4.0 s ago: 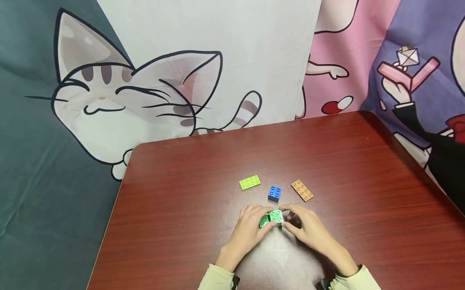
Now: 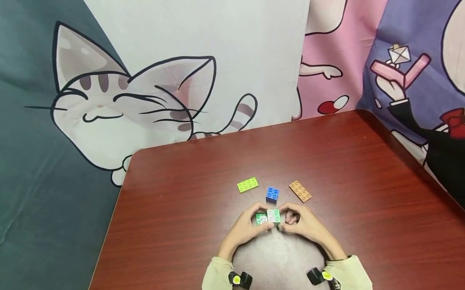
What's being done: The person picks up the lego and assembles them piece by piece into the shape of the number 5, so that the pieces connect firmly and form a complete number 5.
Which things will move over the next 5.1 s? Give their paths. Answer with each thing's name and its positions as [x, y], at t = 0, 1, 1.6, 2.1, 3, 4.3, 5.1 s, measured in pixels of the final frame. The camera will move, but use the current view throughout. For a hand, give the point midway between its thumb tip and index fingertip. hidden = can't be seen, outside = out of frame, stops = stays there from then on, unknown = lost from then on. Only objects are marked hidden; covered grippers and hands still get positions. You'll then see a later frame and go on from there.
blue square lego brick: [272, 195] [272, 195] [271, 195] [269, 196] [269, 198] [268, 197] [253, 183]
lime flat lego plate: [248, 184] [248, 184] [248, 184] [248, 184] [248, 186] [251, 191] [252, 193]
left hand: [273, 219] [271, 219] [269, 220] [264, 216] [246, 190] [245, 195] [246, 195]
right hand: [278, 221] [298, 193] [273, 197] [273, 198] [273, 199] [273, 200] [258, 185]

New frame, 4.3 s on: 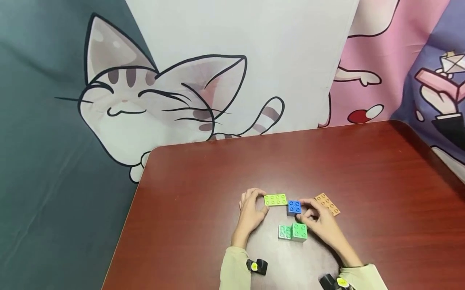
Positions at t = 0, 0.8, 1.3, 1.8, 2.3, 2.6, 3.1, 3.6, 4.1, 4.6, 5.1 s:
blue square lego brick: [294, 208] [279, 192] [275, 196] stops
right hand: [298, 211] [284, 195] [280, 198] [277, 198] stops

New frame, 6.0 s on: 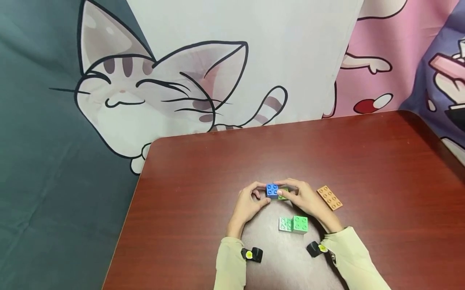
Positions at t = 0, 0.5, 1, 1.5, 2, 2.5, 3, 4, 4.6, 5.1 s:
green flat lego plate: [288, 225] [288, 225] [287, 226] [290, 210] [286, 188] [280, 188] [277, 189] stops
green square lego brick: [300, 225] [300, 225] [298, 225] [303, 205] [299, 188] [293, 186] [287, 184] stops
blue square lego brick: [272, 191] [273, 192] [273, 192] [274, 194] [274, 195] [274, 198] stops
right hand: [277, 188] [285, 184] [296, 234] [298, 212] [294, 191] [290, 190] [286, 188] stops

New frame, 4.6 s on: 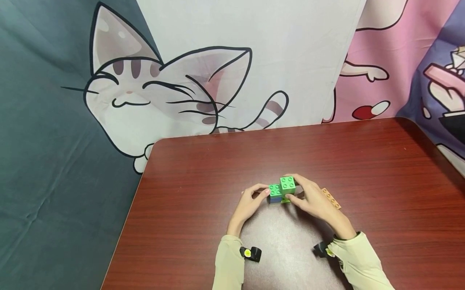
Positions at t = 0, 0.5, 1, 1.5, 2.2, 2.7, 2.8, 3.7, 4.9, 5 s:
orange flat lego plate: [331, 198] [331, 198] [331, 198] [331, 198] [331, 198] [331, 198] [331, 198] [327, 199] [313, 171] [311, 170]
right hand: [286, 188] [284, 187] [285, 188] [286, 189] [286, 189] [286, 189] [287, 190] [335, 208] [325, 178] [323, 178]

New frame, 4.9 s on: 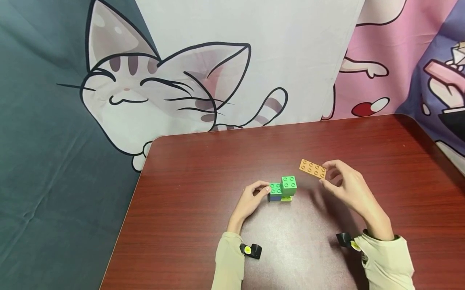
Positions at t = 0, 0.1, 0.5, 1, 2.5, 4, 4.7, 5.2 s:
green flat lego plate: [278, 189] [278, 189] [278, 189] [278, 189] [279, 194] [279, 187] [288, 188] [290, 192]
green square lego brick: [288, 185] [288, 185] [288, 185] [288, 185] [291, 191] [272, 192] [278, 190] [280, 189]
blue square lego brick: [275, 198] [275, 198] [275, 198] [275, 198] [277, 198] hidden [293, 195] [290, 198]
lime flat lego plate: [286, 199] [286, 199] [286, 199] [286, 199] [288, 199] [275, 204] [282, 206] [279, 196]
orange flat lego plate: [313, 168] [310, 168] [293, 174] [285, 182] [285, 181] [269, 177] [278, 176] [287, 180]
right hand: [324, 176] [323, 176] [305, 181] [297, 185] [296, 183] [282, 203] [282, 192] [288, 193]

